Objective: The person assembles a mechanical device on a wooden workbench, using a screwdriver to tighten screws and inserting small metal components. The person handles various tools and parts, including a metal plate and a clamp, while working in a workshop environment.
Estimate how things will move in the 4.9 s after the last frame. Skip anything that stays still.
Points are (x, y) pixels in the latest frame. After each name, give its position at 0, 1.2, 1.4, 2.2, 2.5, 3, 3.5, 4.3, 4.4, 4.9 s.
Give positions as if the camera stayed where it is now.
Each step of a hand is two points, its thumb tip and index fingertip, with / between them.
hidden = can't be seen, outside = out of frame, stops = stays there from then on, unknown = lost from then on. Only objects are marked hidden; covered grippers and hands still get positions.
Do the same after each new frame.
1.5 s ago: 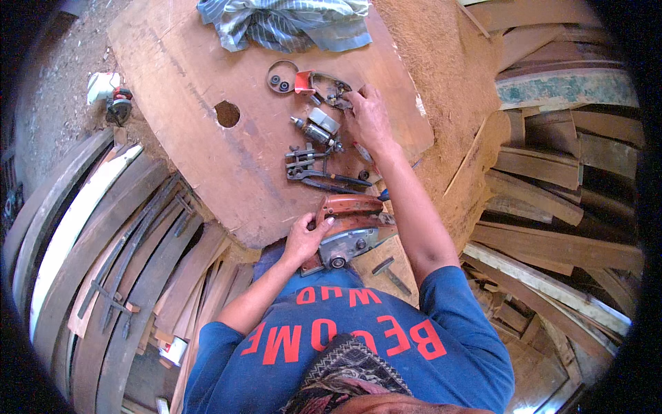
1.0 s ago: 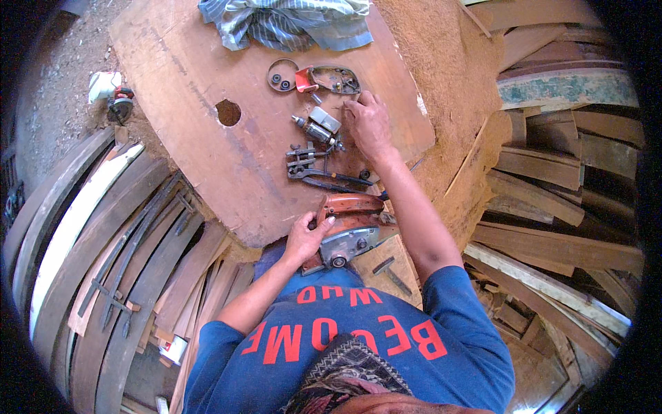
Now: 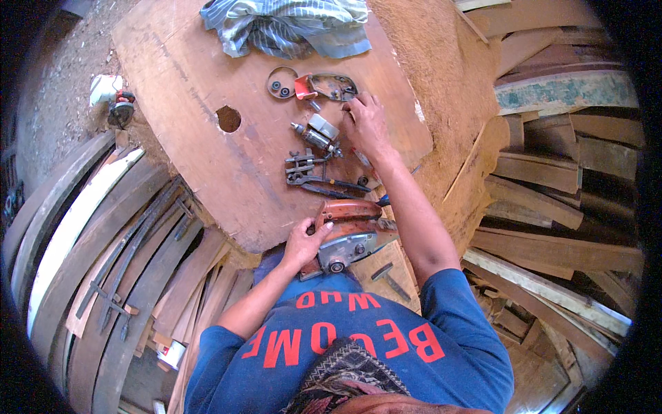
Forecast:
right hand: (346, 114)/(347, 109) (333, 93)/(336, 88) (330, 90)/(333, 87) (359, 102)/(351, 91) (362, 101)/(353, 91) (354, 104)/(345, 91) (352, 107)/(342, 90) (364, 97)/(356, 82) (363, 98)/(356, 83) (356, 105)/(353, 91)

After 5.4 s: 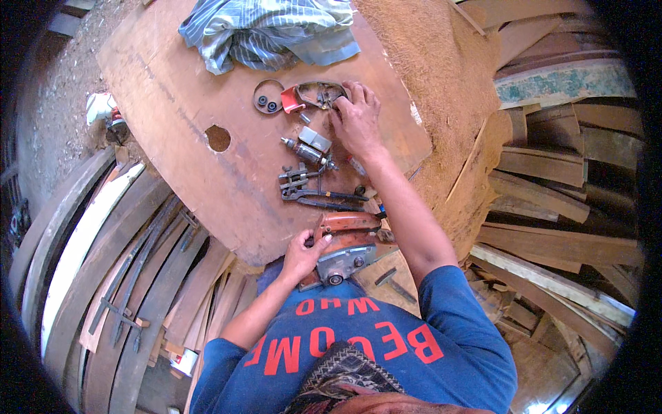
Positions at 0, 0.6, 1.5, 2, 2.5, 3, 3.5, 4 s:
right hand: (334, 112)/(337, 103) (342, 110)/(330, 95) (352, 137)/(350, 133) (339, 130)/(330, 119) (377, 147)/(373, 137) (385, 168)/(385, 159) (340, 149)/(338, 142) (315, 157)/(325, 132)

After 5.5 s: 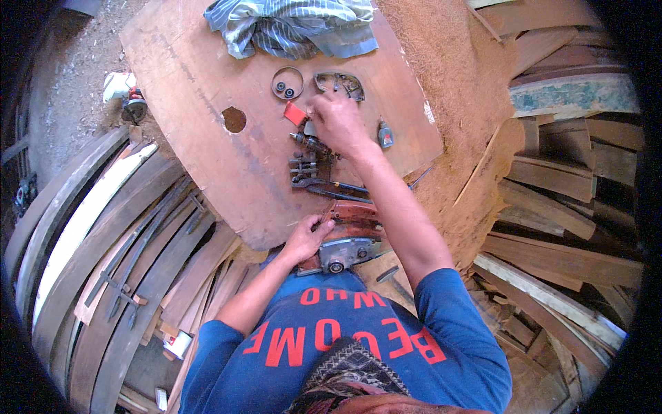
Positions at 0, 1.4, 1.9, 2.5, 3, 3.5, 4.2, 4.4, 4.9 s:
right hand: (318, 113)/(312, 102) (357, 95)/(346, 81) (361, 98)/(356, 88) (348, 86)/(351, 79) (347, 86)/(347, 82) (345, 88)/(346, 82) (351, 77)/(352, 79) (356, 76)/(356, 71) (387, 160)/(388, 155)

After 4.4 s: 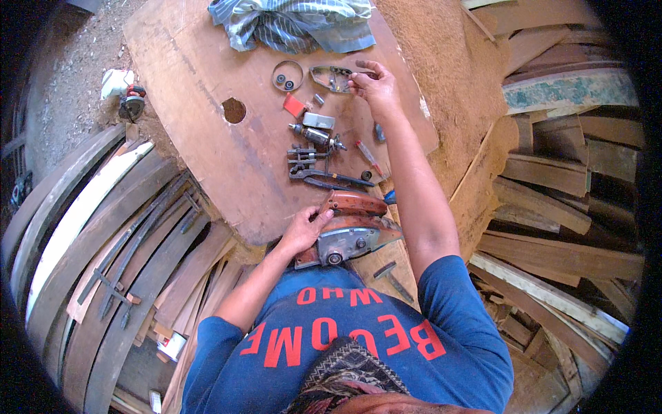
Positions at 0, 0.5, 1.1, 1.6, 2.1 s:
orange and grey electric planer: (348, 229) (352, 228) (354, 225) (362, 229) (360, 228)
left hand: (332, 212)/(325, 214) (333, 208)/(328, 208) (345, 212)/(340, 215) (356, 216)/(345, 210) (352, 216)/(341, 211)
right hand: (354, 71)/(353, 67) (385, 151)/(385, 147) (360, 243)/(360, 232) (373, 250)/(374, 243) (369, 252)/(373, 248)

